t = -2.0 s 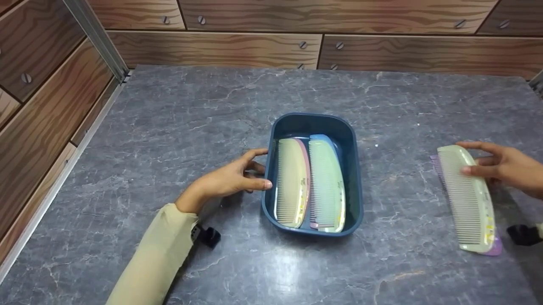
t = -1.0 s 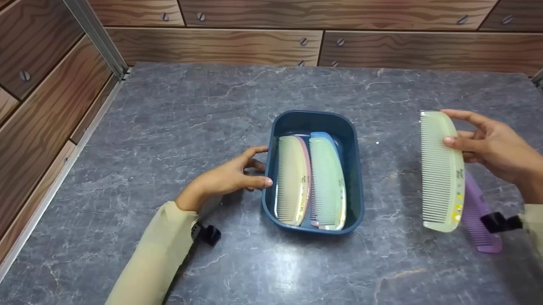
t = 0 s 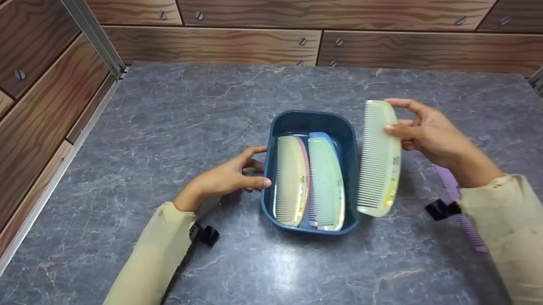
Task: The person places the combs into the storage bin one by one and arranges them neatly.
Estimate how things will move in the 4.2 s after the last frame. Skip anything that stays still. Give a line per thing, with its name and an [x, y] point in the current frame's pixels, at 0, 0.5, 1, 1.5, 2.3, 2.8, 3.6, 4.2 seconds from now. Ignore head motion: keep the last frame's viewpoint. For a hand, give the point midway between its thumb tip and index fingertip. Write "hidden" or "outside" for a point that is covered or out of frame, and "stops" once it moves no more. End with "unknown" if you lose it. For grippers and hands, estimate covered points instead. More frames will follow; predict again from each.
pale green comb: [380, 158] [346, 160] [328, 164] [314, 166] [300, 169] [296, 172] [292, 179] [292, 179]
right hand: [388, 122] [360, 125] [344, 127] [332, 131] [321, 136] [315, 138] [312, 139] [322, 135]

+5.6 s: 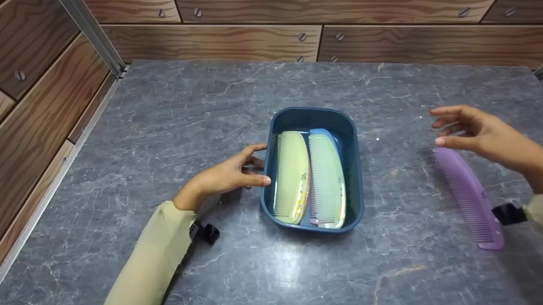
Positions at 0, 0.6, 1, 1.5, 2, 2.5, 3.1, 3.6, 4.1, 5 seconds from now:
purple comb: [469, 197] [469, 197] [469, 197] [469, 197] [470, 198] [470, 199] [471, 198] [464, 186] [442, 173] [402, 152]
right hand: [435, 133] [446, 150] [450, 157] [452, 161] [449, 165] [450, 166] [448, 163] [454, 148] [444, 137] [410, 114]

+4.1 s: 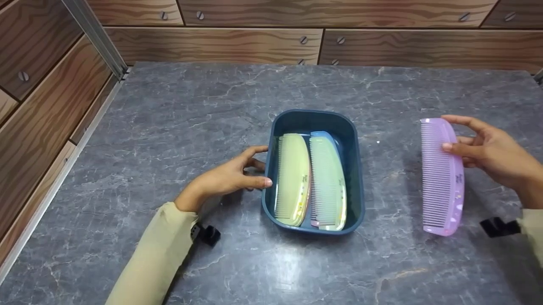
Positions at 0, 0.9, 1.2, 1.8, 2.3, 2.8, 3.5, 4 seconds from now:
purple comb: [443, 176] [403, 155] [385, 154] [352, 161] [345, 165] [340, 170] [339, 171] [327, 180]
right hand: [445, 140] [410, 117] [392, 115] [359, 124] [352, 127] [345, 134] [345, 134] [350, 133]

